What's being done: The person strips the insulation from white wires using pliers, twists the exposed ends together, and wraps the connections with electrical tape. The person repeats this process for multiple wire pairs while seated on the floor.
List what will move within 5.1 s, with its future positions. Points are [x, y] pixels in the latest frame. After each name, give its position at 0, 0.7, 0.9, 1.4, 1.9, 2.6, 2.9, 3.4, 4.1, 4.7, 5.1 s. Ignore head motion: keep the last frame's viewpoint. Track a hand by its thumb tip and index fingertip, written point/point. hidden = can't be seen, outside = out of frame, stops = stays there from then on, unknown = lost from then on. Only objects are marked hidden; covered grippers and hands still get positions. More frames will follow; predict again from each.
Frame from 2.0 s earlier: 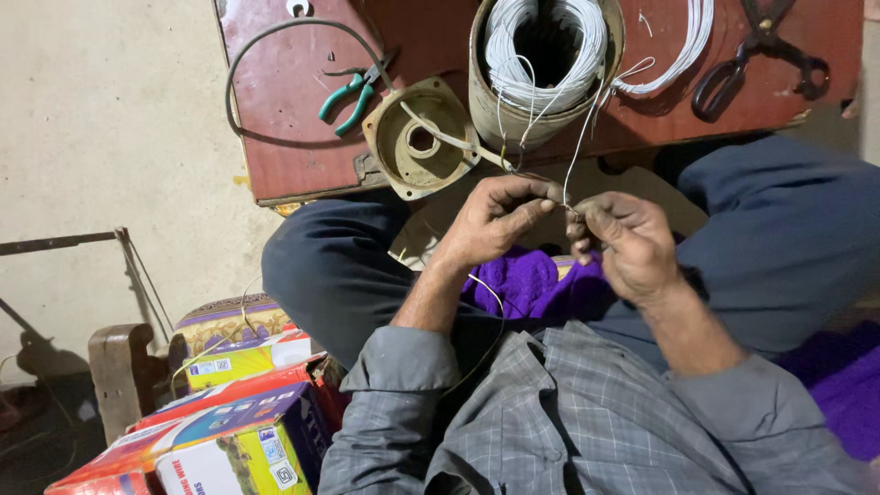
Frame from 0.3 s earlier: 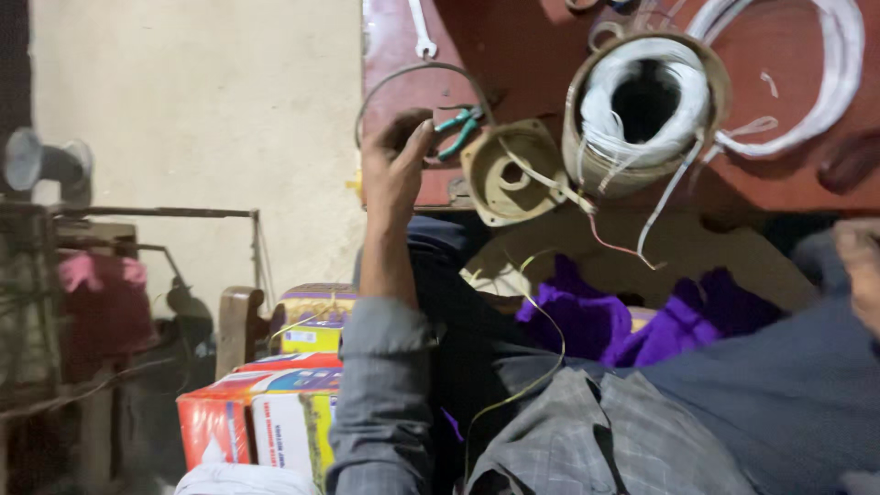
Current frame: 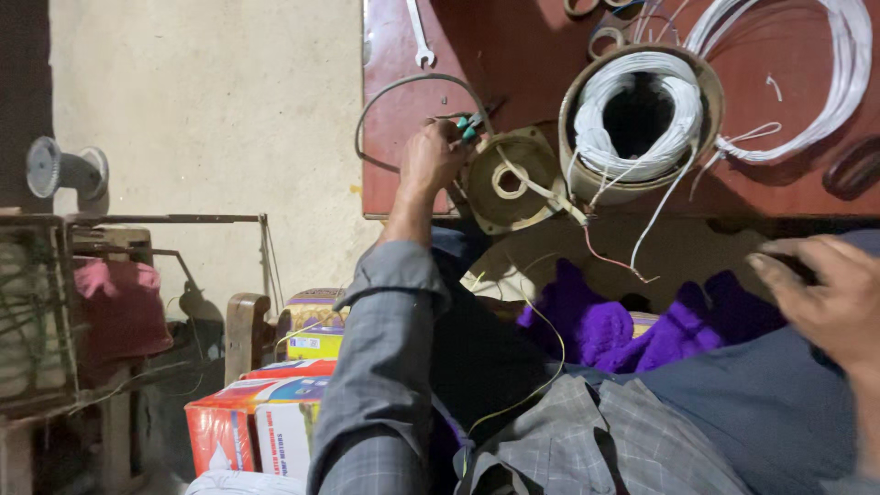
green-handled pliers: [470, 124] [439, 129] [426, 134] [556, 314] [671, 346] [688, 322] [687, 325] [689, 323] [684, 319] [657, 337] [685, 320]
left hand: [473, 138]/[458, 128] [447, 127]/[434, 122] [422, 139]/[411, 136] [536, 327]/[541, 318] [597, 304]/[594, 278] [618, 278]/[627, 256] [624, 280]/[628, 258] [622, 277]/[624, 260] [617, 277]/[624, 258] [604, 274]/[626, 260] [623, 272]/[625, 261]
right hand: [759, 259]/[775, 255] [737, 271]/[754, 253] [738, 274]/[755, 255] [641, 363]/[645, 320] [662, 369]/[650, 345] [673, 338]/[683, 327] [672, 340]/[685, 332] [673, 340]/[686, 333] [667, 334]/[691, 335] [684, 351]/[673, 384] [675, 340]/[696, 336]

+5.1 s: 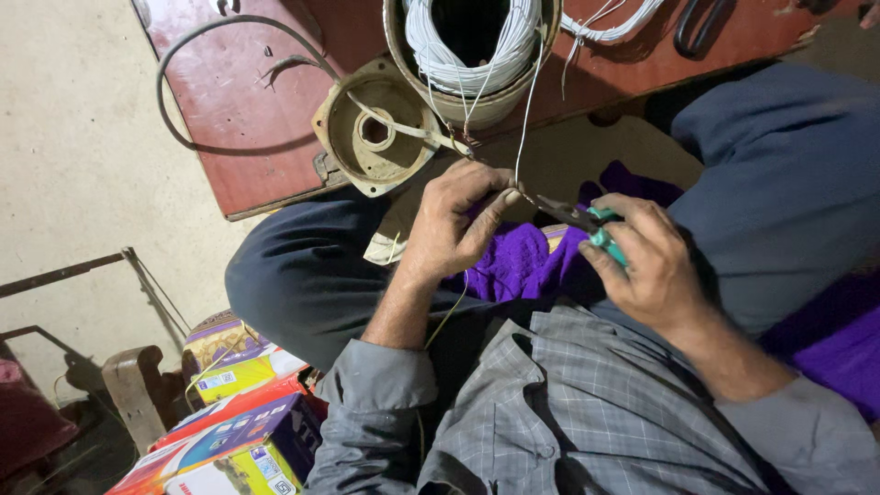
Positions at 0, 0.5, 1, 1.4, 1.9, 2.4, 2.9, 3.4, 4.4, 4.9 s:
green-handled pliers: [588, 226] [583, 222] [584, 228] [571, 242] [601, 218] [595, 220] [596, 214] [593, 218] [581, 238] [589, 229]
right hand: [584, 249]/[601, 239] [573, 243]/[591, 233] [574, 251]/[594, 244] [592, 243]/[596, 285] [595, 242]/[614, 235] [585, 233]/[608, 228] [583, 229]/[613, 221] [580, 234]/[610, 222] [586, 260]/[603, 282] [585, 252]/[595, 240]

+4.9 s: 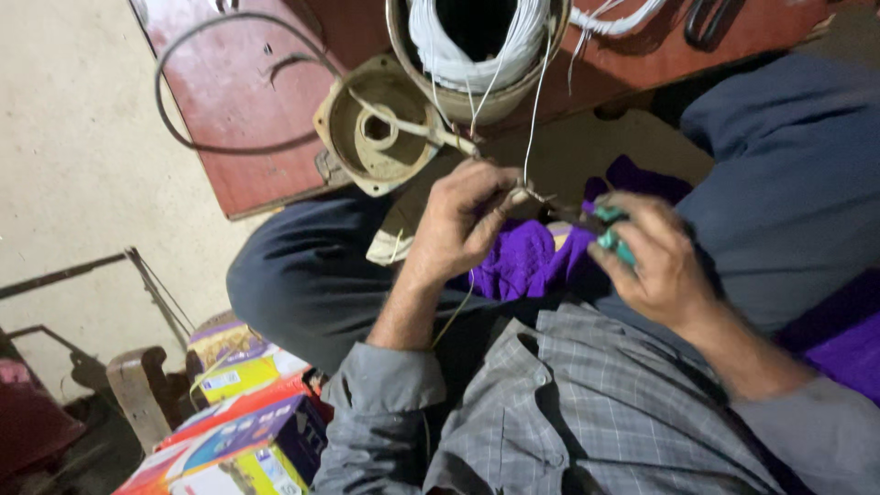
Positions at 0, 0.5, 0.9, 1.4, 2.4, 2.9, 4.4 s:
green-handled pliers: [597, 226] [595, 201] [606, 195] [606, 209] [603, 210] [598, 222] [614, 227]
right hand: [593, 249]/[603, 237] [597, 213]/[615, 195] [621, 184]/[632, 177] [612, 215]/[637, 213] [593, 232]/[627, 218] [583, 249]/[619, 240] [599, 256]/[598, 241]

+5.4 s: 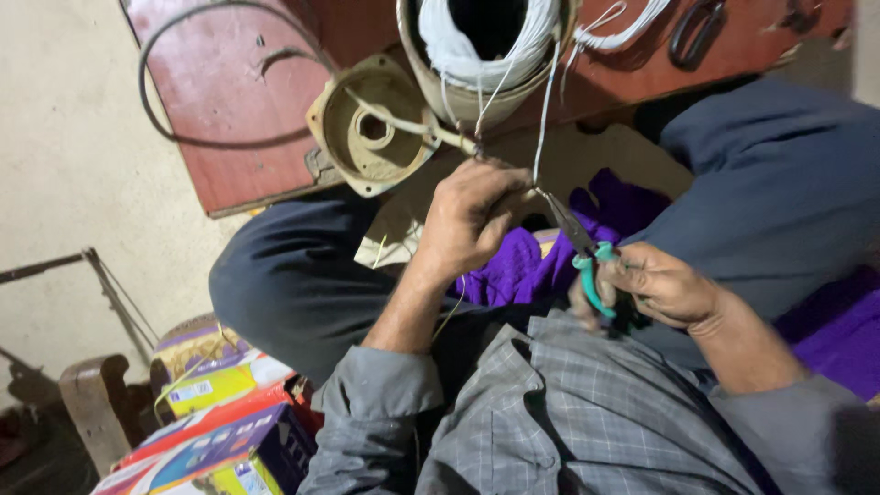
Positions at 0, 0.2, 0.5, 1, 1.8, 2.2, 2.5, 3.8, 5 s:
green-handled pliers: [584, 250] [650, 173] [709, 7] outside stops
large black scissors: [710, 25] [710, 25] [710, 25] outside [835, 25] [824, 89] [579, 292] [577, 218] [553, 198]
twisted white and red wire pair: [535, 184] [524, 185] [514, 182] [513, 179] [521, 174] [525, 180] [525, 180] [506, 168] [513, 161]
left hand: [516, 203]/[526, 178] [514, 200]/[519, 166] [505, 193]/[511, 150] [518, 197]/[517, 152] [502, 201]/[515, 158] [524, 255]/[516, 228] [555, 276]/[548, 243] [496, 191]/[516, 148] [512, 193]/[531, 171]
right hand: [619, 262]/[614, 294] [630, 195]/[617, 206] [652, 48]/[668, 48] outside [689, 43]/[724, 27] [654, 128]/[697, 100] [559, 307]/[554, 269] [517, 279]/[561, 209] [500, 265]/[545, 202]

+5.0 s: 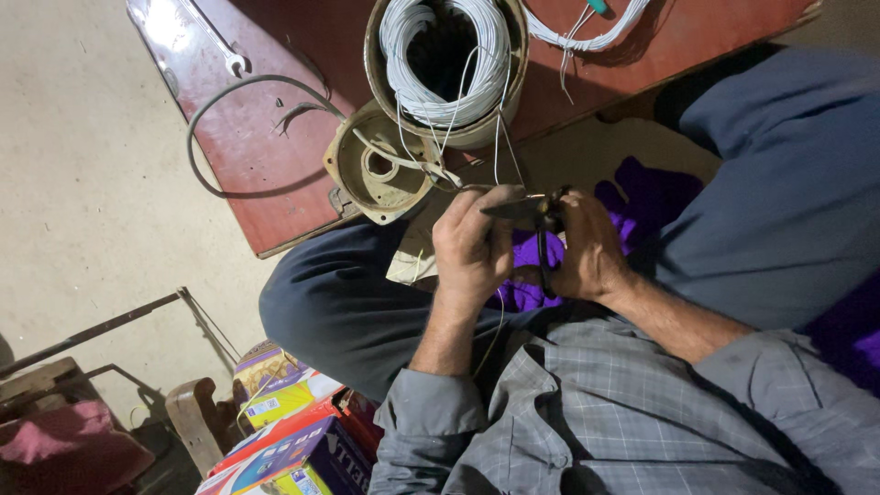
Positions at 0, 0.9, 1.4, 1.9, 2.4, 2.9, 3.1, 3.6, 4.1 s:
large black scissors: [542, 210] [587, 173] [589, 180] [647, 80] outside outside stops
left hand: [504, 209]/[515, 189] [515, 201]/[493, 179] [503, 203]/[496, 189] [500, 204]/[494, 190] [491, 208]/[485, 191] [500, 208]/[483, 197] [504, 211]/[486, 195] [498, 229]/[490, 198] [501, 221]/[490, 197]
right hand: [512, 275]/[548, 208] [548, 239]/[568, 210] [548, 242]/[571, 211] [604, 134]/[655, 125] [653, 51]/outside [671, 6]/outside [589, 123]/[582, 72] [525, 201]/[503, 181] [522, 201]/[490, 171]

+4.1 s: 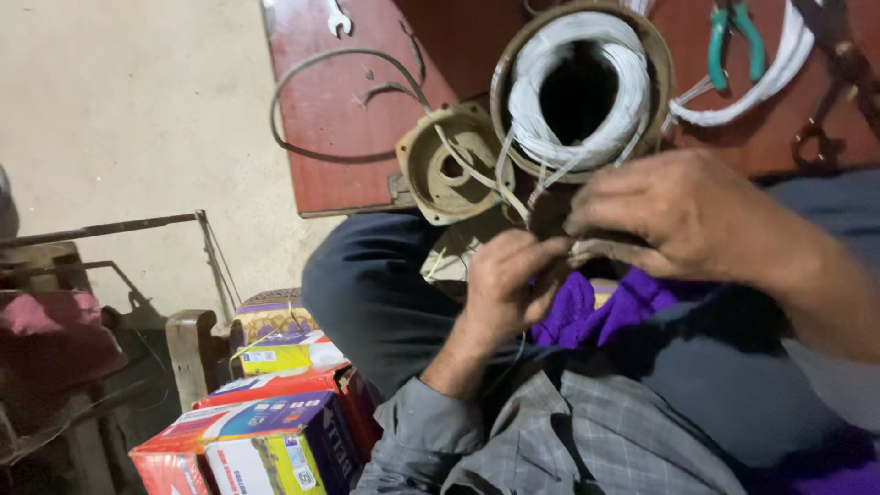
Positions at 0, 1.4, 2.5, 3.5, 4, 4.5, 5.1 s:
black electrical tape roll: outside outside outside outside outside [661, 271] [615, 351]
left hand: [564, 266]/[564, 242] [470, 237]/[464, 229] [381, 258]/[395, 255] [337, 278]/[350, 267] [291, 299]/[293, 287] [515, 324]/[517, 311] [596, 355]/[597, 341]
right hand: [597, 257]/[575, 219] outside [737, 78]/[747, 57] [564, 13]/outside [658, 35]/[672, 1] [666, 282]/[676, 253] [627, 367]/[624, 343]

